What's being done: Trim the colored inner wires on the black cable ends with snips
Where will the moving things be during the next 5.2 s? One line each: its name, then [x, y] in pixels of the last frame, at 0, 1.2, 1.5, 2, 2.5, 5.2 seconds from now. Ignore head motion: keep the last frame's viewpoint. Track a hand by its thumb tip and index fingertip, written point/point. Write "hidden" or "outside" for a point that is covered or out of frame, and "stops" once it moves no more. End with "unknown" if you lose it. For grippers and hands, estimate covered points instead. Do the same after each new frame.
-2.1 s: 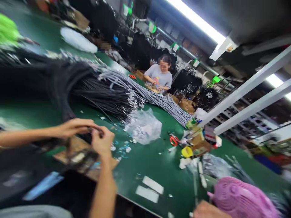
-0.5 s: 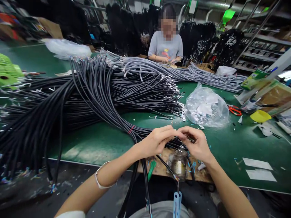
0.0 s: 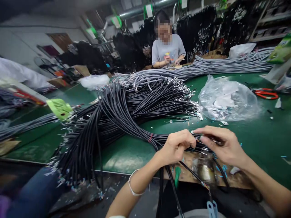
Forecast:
dark thread snips: [216, 140] [214, 155] [214, 153] [216, 148] [220, 145] hidden
black cable with colored inner wires: [186, 139] [184, 143] [182, 143] [184, 142] [184, 142] [171, 184]
left hand: [184, 144]/[193, 150] [195, 142]/[195, 144] [194, 142]/[194, 147] [195, 144]/[194, 146] [195, 143]/[195, 147] [208, 204]/[209, 183]
right hand: [201, 138]/[193, 135] [205, 143]/[193, 139] [205, 140]/[198, 137] [204, 142]/[195, 140] [207, 138]/[201, 139] [196, 130]/[191, 130]

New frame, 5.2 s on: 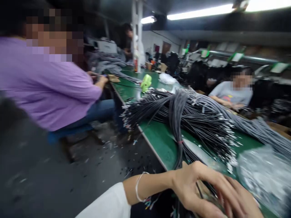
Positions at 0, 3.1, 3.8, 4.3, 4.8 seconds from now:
dark thread snips: hidden hidden hidden [238, 184] [249, 187]
black cable with colored inner wires: [200, 191] hidden hidden [218, 186] [215, 168]
right hand: [226, 181]/[219, 175] [219, 183]/[219, 178] [221, 180]/[218, 179] [232, 180]/[233, 175] [242, 180]/[238, 177]

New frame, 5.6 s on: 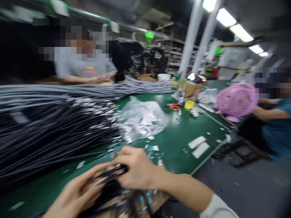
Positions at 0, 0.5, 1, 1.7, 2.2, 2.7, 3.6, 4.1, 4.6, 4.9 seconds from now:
dark thread snips: [114, 173] [120, 169] [126, 165] [121, 161] [120, 164] [124, 162] [123, 163] [122, 163] [127, 156] [126, 168]
black cable with colored inner wires: hidden hidden [99, 177] [81, 180] [78, 185] [81, 183] [83, 186] [83, 189] [74, 184] [89, 183]

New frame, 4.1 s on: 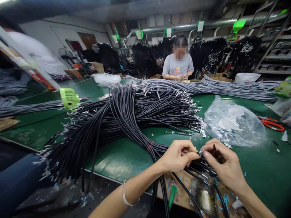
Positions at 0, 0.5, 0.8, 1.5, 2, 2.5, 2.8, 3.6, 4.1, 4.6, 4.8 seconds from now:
dark thread snips: [218, 155] [224, 152] [220, 161] [248, 132] [222, 158] [219, 160] [217, 150] [214, 157] stops
black cable with colored inner wires: [189, 153] [186, 146] [190, 151] [189, 155] [189, 150] [189, 153] [193, 152] [186, 152] [186, 151] [189, 148] [188, 148]
left hand: [204, 158]/[195, 158] [199, 145]/[192, 150] [198, 150]/[196, 154] [201, 154]/[203, 147] [199, 149]/[198, 148] [198, 149]/[200, 146] [194, 151]/[203, 158] [190, 154]/[201, 158] [190, 153]/[201, 156] [194, 149]/[195, 142] [192, 147]/[194, 145]
right hand: [204, 151]/[203, 153] [207, 148]/[204, 140] [205, 153]/[203, 154] [231, 129]/[236, 135] [208, 150]/[201, 147] [206, 152]/[202, 151] [203, 149]/[199, 151] [203, 154]/[196, 148] [203, 154]/[197, 149] [203, 151]/[197, 146] [204, 151]/[199, 145]

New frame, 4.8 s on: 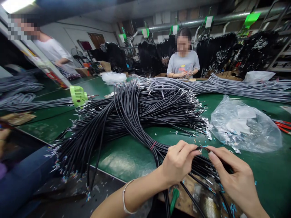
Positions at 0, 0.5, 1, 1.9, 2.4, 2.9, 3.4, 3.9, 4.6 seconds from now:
dark thread snips: [221, 162] [226, 161] [217, 153] [225, 160] [224, 162] [222, 150] [224, 153] [222, 154] [230, 156]
left hand: [197, 151]/[199, 149] [203, 151]/[198, 162] [203, 156]/[203, 157] [202, 153]/[203, 163] [202, 152]/[199, 161] [202, 151]/[201, 159] [205, 156]/[202, 159] [204, 156]/[199, 163] [210, 161]/[200, 158]
right hand: [210, 156]/[204, 149] [210, 156]/[207, 149] [206, 152]/[206, 159] [213, 151]/[213, 155] [215, 156]/[209, 155] [207, 151]/[208, 152] [207, 155]/[208, 157] [217, 150]/[214, 153] [211, 151]/[211, 153]

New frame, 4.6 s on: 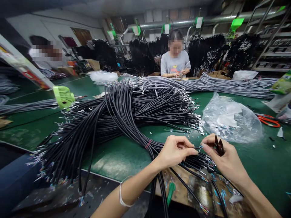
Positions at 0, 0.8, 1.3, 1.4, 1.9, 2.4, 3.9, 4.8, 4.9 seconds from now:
dark thread snips: [219, 147] [236, 129] [221, 148] [219, 149] [220, 148] [216, 150] [218, 155] [219, 154] [219, 158]
left hand: [202, 153]/[193, 151] [198, 142]/[196, 149] [199, 147]/[197, 150] [199, 148]/[196, 150] [199, 148]/[196, 149] [199, 148]/[196, 149] [201, 148]/[198, 156] [191, 149]/[190, 155] [190, 147]/[189, 154]
right hand: [203, 144]/[203, 146] [229, 127]/[227, 124] [205, 143]/[202, 144] [204, 142]/[202, 144] [205, 144]/[202, 144] [202, 146]/[200, 147] [203, 150]/[201, 152] [201, 150]/[200, 156] [201, 153]/[199, 157]

